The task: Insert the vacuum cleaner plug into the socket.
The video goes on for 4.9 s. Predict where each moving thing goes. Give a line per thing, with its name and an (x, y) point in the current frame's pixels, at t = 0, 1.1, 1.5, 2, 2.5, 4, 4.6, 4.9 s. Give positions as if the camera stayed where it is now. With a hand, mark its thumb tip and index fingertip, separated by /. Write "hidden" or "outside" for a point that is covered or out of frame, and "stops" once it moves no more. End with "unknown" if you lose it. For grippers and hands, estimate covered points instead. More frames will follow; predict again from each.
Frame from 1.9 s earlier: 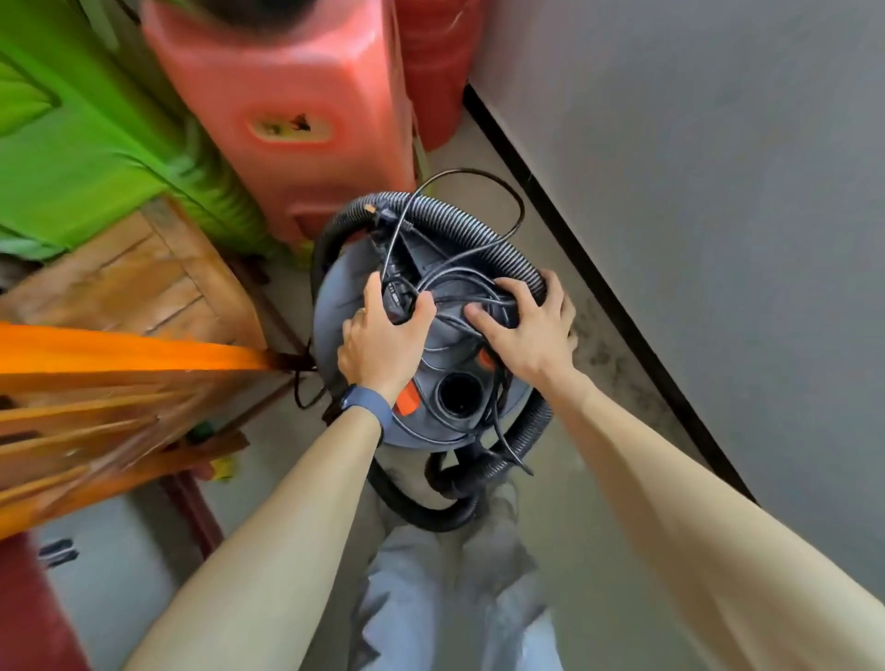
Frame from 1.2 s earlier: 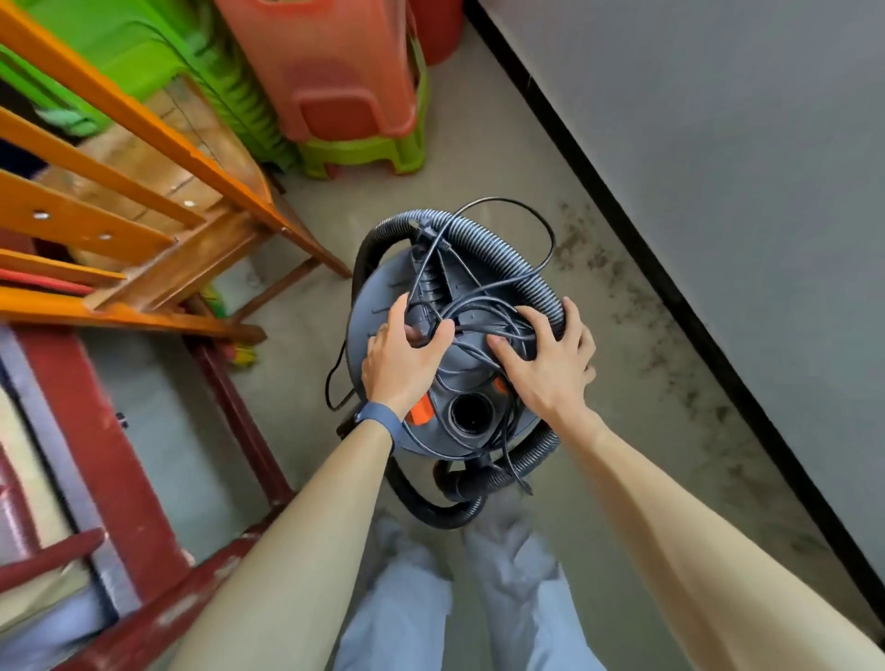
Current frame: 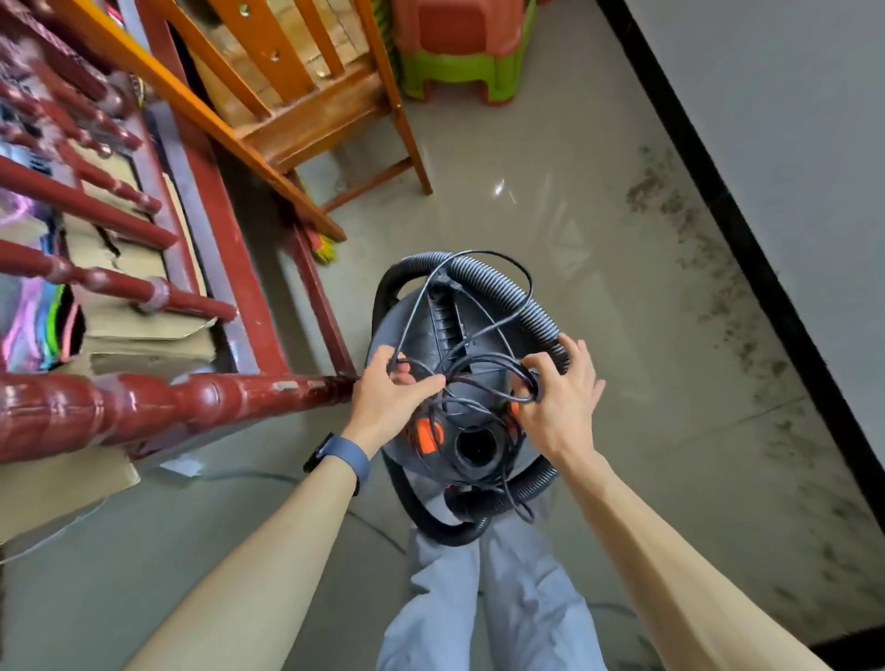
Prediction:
black power cord with plug: (470, 374) (426, 424) (398, 447) (425, 557) outside outside (189, 526) (231, 499)
ribbed vacuum hose with brush nozzle: (526, 304) (532, 322) stops
left hand: (441, 375)/(408, 373) (381, 443)/(324, 481) (335, 426)/(313, 449) (341, 537)/(365, 522) outside outside (154, 530)/(177, 519) (222, 482)/(235, 472)
right hand: (514, 378)/(522, 369) (476, 369)/(507, 374) (484, 417)/(501, 445) (538, 528)/(562, 631) outside outside (212, 576)/(201, 588) (275, 556)/(269, 565)

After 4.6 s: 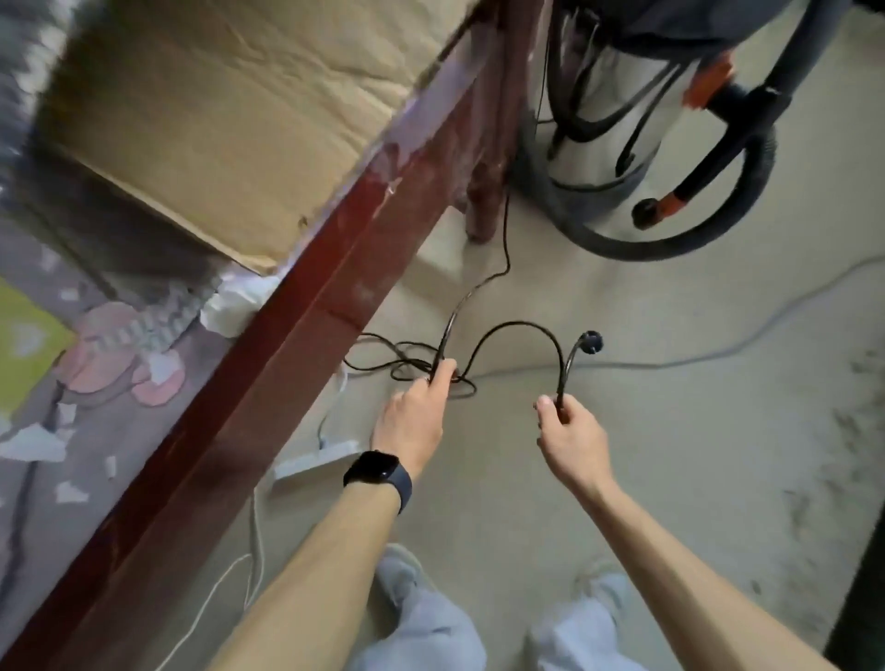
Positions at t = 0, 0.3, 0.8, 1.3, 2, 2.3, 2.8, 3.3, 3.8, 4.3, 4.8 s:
black power cord with plug: (463, 367) (444, 396) (426, 389) (373, 293) (378, 335) (378, 342) (382, 333) (390, 343) stops
white power strip: (315, 459) (315, 459) (315, 459) (315, 459) (324, 457) (328, 449) (349, 400) (378, 384) (383, 385) (381, 388) (379, 408)
left hand: (427, 392)/(448, 357) (419, 387)/(429, 359) (421, 376)/(385, 367) (335, 289)/(314, 288) (333, 432)/(306, 463) (356, 433)/(354, 436) (382, 410)/(356, 400) (398, 412)/(379, 384) (402, 413)/(383, 385) (400, 418)/(383, 391) (400, 411)/(384, 403)
right hand: (542, 397)/(539, 423) (543, 415)/(544, 431) (487, 406)/(502, 425) (453, 349)/(464, 368) (416, 402)/(418, 400) (425, 424)/(418, 427) (452, 358)/(452, 368) (426, 384)/(430, 390) (417, 393)/(418, 412) (411, 390)/(408, 405) (402, 409)/(406, 422)

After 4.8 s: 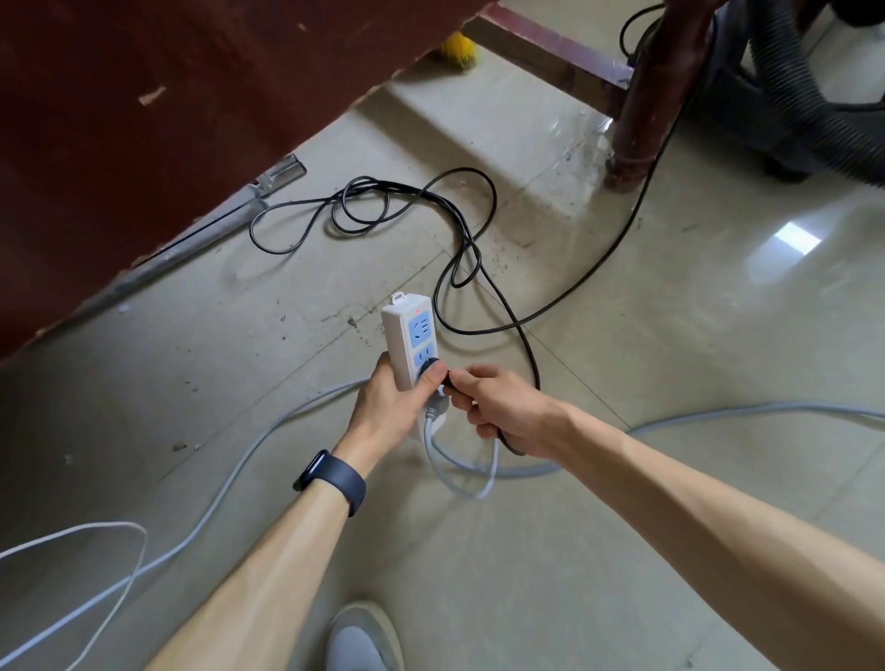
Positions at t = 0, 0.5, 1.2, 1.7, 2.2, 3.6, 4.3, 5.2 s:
black power cord with plug: (460, 246) (464, 249) (459, 261) (452, 263) (446, 271) (446, 272) (444, 280) (445, 285)
white power strip: (412, 350) (426, 353) (326, 433) (310, 446) (314, 472) (359, 473) (344, 485) (366, 473)
left hand: (446, 362)/(422, 355) (438, 364)/(420, 363) (337, 404)/(330, 415) (321, 427)/(327, 433) (348, 438)/(341, 464) (379, 473)/(366, 505) (314, 492)/(313, 512) (316, 477)/(325, 473)
right hand: (450, 368)/(452, 391) (450, 374)/(447, 398) (447, 442)/(453, 382) (450, 467)/(433, 405) (474, 493)/(454, 447) (387, 469)/(397, 449) stops

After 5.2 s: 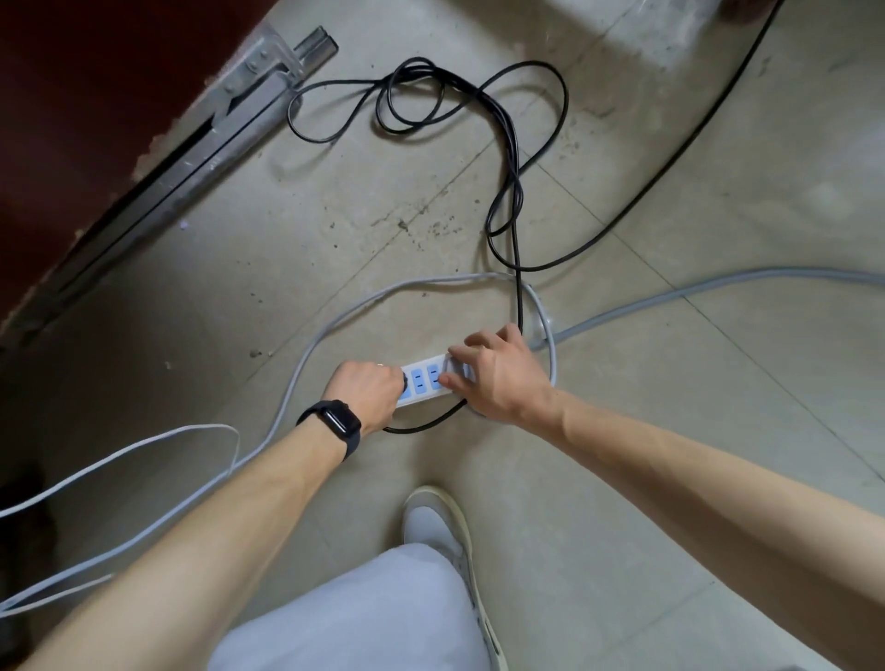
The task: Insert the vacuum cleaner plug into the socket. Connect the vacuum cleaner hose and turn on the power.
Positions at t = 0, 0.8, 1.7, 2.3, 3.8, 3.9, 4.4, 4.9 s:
black power cord with plug: (505, 173) (505, 161) (592, 64) stops
white power strip: (434, 378) (388, 314) stops
left hand: (381, 382)/(389, 377) (366, 302)/(360, 283) unknown
right hand: (443, 372)/(455, 359) (512, 370)/(511, 331) unknown

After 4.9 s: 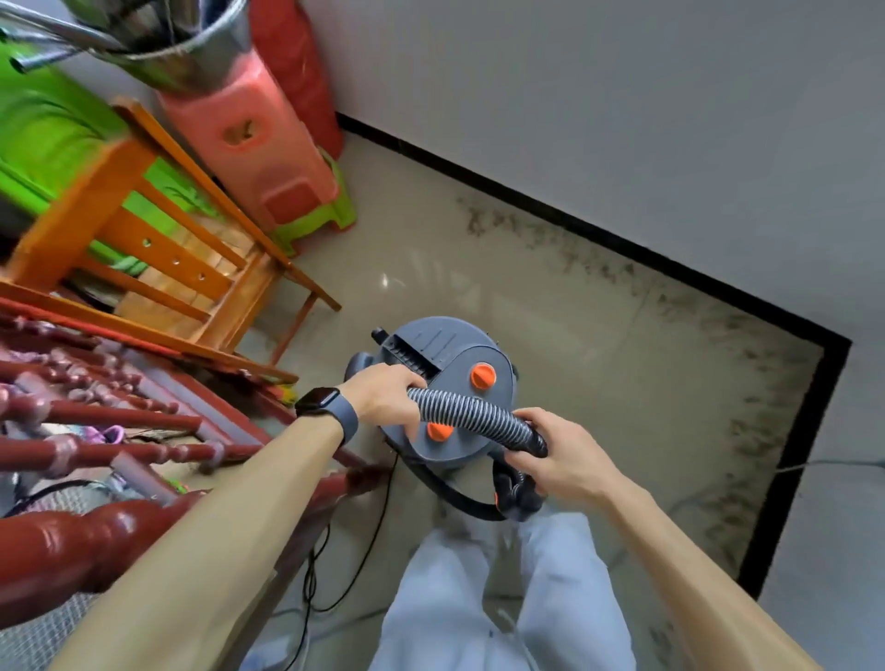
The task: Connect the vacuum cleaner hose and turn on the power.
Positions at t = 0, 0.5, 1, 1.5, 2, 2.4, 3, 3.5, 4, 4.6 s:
ribbed vacuum hose with brush nozzle: (473, 415) (466, 508) (444, 518) (455, 438) (531, 452) (583, 471) (586, 494) (625, 502) (554, 515) (514, 496)
left hand: (415, 435)/(409, 415) (436, 551)/(437, 531) (429, 612)/(415, 582) (367, 499)/(365, 481) (425, 574)/(434, 539) (593, 612)/(615, 552) (515, 615)/(555, 573) outside/(714, 642) (576, 633)/(583, 610) (511, 478)/(508, 470)
right hand: (511, 457)/(505, 426) (502, 581)/(520, 558) (515, 636)/(536, 608) (467, 521)/(495, 485) (543, 511)/(551, 471) (612, 566)/(627, 519) (820, 544)/(785, 565) (783, 599)/(807, 618) (724, 503)/(735, 537) (592, 394)/(600, 409)

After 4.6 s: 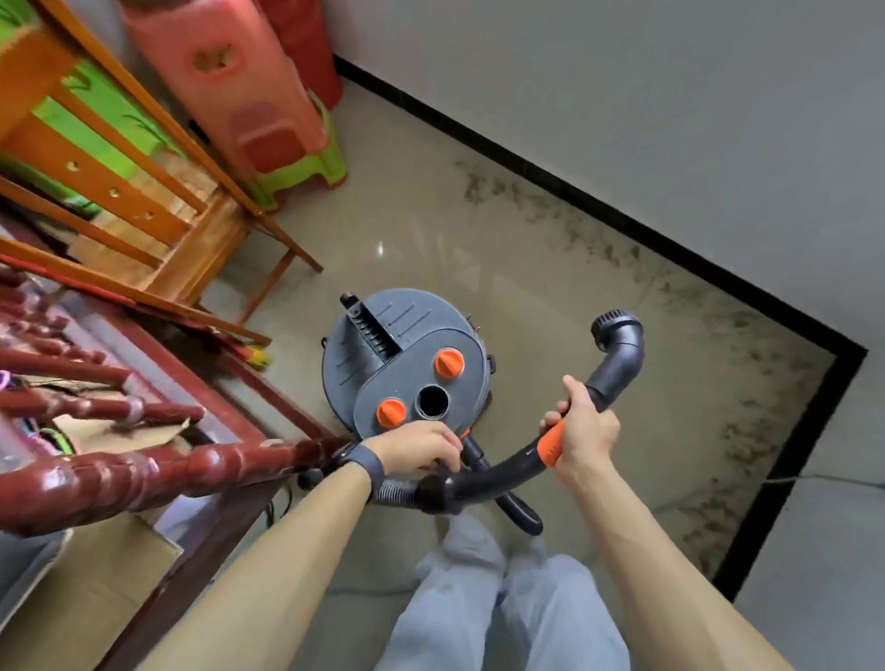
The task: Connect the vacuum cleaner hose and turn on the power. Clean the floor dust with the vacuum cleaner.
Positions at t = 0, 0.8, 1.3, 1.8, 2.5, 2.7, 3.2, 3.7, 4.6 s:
ribbed vacuum hose with brush nozzle: (477, 484) (554, 495) (558, 504) (527, 526) (500, 537) (500, 536) (560, 538) (866, 379) outside
left hand: (457, 468)/(457, 458) (454, 367)/(436, 368) (452, 368)/(436, 364) (393, 413)/(380, 432) (393, 428)/(381, 431) (394, 424)/(382, 429) (418, 406)/(405, 399) (817, 412)/(837, 382) outside
right hand: (562, 381)/(568, 399) (544, 390)/(559, 399) (549, 398)/(563, 408) (512, 417)/(527, 427) (489, 426)/(500, 434) (491, 424)/(503, 430) (559, 401)/(577, 415) outside outside

